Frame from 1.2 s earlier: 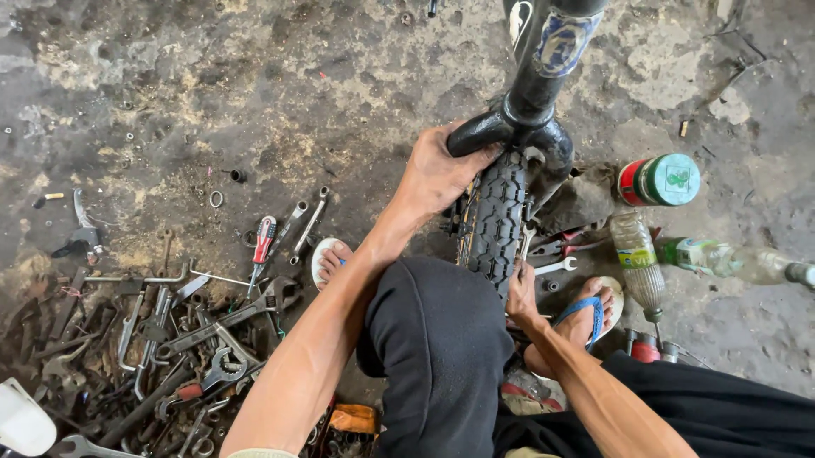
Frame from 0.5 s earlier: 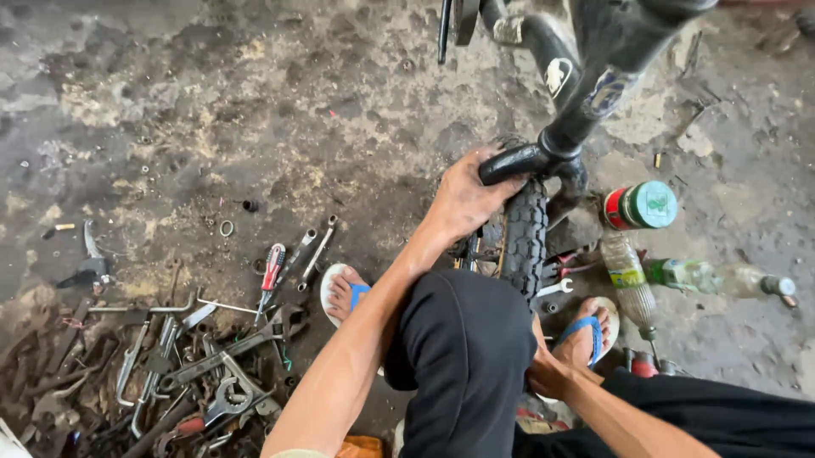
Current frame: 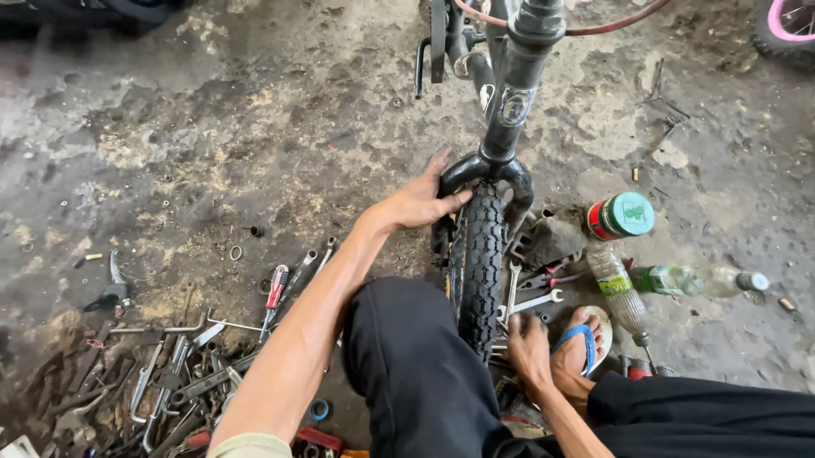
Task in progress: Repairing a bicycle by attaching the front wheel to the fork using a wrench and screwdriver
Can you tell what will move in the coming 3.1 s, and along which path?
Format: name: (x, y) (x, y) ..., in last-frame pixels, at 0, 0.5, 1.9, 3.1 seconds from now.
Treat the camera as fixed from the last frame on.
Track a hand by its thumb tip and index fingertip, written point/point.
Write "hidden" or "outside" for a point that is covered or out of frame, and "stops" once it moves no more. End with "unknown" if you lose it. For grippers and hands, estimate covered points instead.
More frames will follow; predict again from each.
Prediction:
black bicycle frame with fork: (506, 125) (474, 126) (464, 89) (495, 121)
bicycle front wheel with knobby tire: (478, 267) (492, 283) (492, 262) (483, 279)
left hand: (470, 200)/(450, 150) (462, 205)/(447, 210) (428, 154)/(426, 193) (452, 181)/(446, 210)
right hand: (514, 315)/(515, 315) (481, 295)/(512, 225) (510, 345)/(541, 317) (587, 328)/(572, 326)

